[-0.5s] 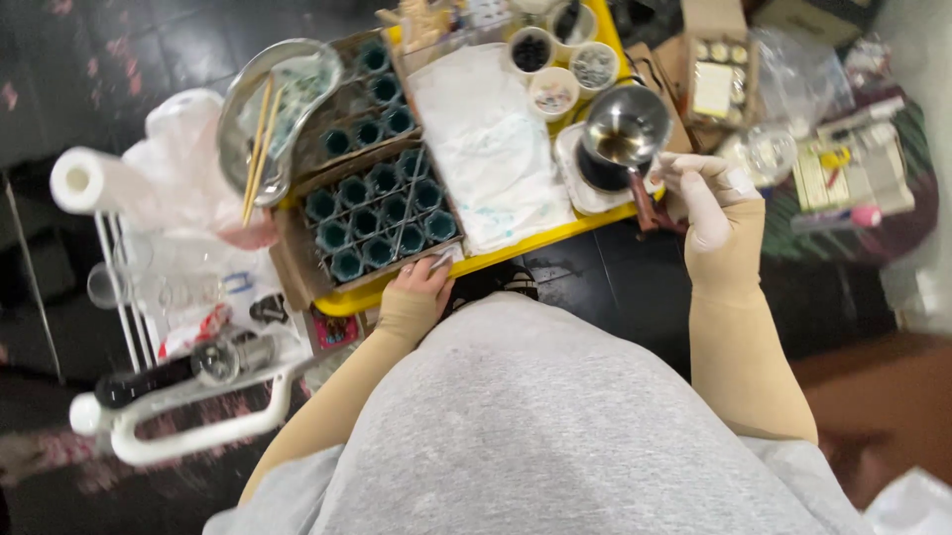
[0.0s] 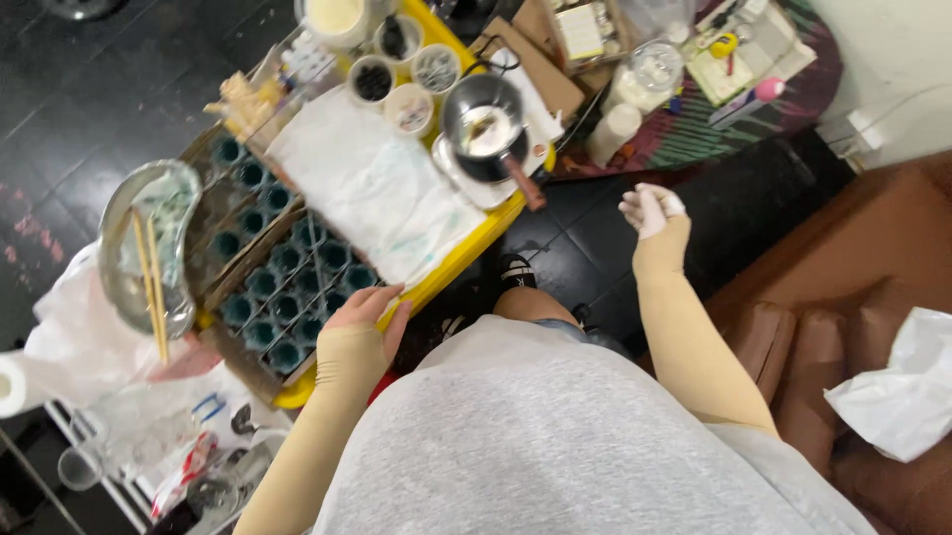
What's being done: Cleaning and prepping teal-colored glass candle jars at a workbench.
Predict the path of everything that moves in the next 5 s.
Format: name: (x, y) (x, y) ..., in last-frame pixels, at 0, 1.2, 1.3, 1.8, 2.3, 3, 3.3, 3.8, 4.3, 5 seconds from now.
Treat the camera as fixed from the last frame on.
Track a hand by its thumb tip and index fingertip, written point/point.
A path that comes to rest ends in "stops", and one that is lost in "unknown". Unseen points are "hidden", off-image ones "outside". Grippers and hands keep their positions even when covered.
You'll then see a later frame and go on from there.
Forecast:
stack of white paper cups: (614, 132) (614, 214) (627, 207) (742, 158) (455, 249) (401, 212) (378, 190) (394, 179) (409, 172) (443, 170)
clear plastic cup sleeve: (614, 132) (617, 215) (631, 209) (765, 164) (482, 241) (427, 189) (393, 142) (379, 209) (383, 244) (389, 263)
left hand: (408, 305)/(401, 289) (432, 221)/(435, 207) (425, 219)/(429, 208) (379, 251)/(380, 243) (322, 338)/(306, 237) (333, 304)/(331, 256) (312, 292)/(331, 239) (334, 278)/(366, 230) (355, 272)/(391, 217) (355, 235)/(429, 223)
right hand: (646, 191)/(640, 188) (600, 223)/(623, 206) (622, 219)/(649, 207) (802, 194)/(869, 160) (567, 255)/(599, 176) (374, 256)/(397, 204) (366, 320)/(353, 228) (354, 279)/(361, 205) (398, 224)/(401, 133) (390, 273)/(390, 177)

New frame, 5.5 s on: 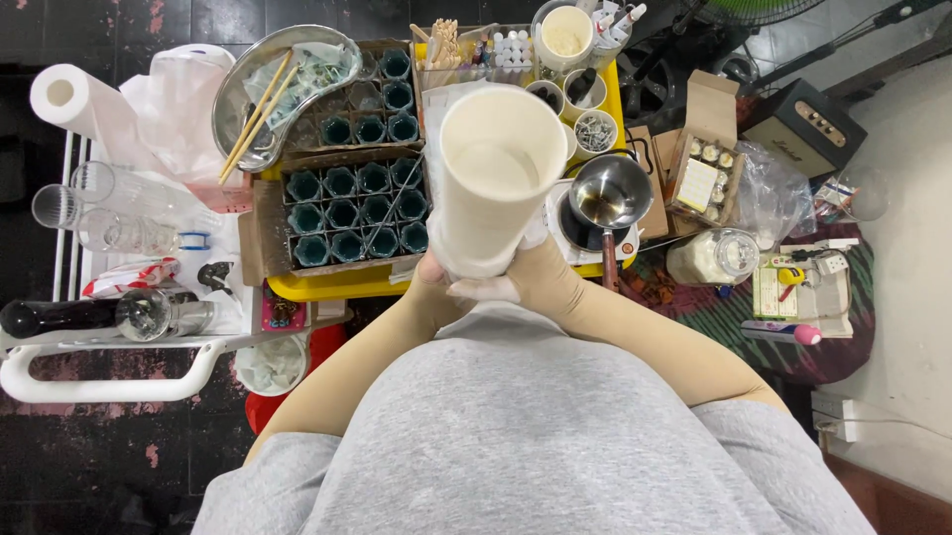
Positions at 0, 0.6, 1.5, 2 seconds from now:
stack of white paper cups: (494, 178) (404, 203) (392, 194) (371, 214)
clear plastic cup sleeve: (469, 256) (497, 236) (487, 250) (509, 212)
left hand: (417, 233)/(467, 200) (479, 266)/(453, 204) (445, 253)/(427, 182) (445, 241)/(369, 172)
right hand: (456, 294)/(479, 193) (462, 298)/(489, 171) (502, 259)/(510, 245) (517, 219)/(517, 195)

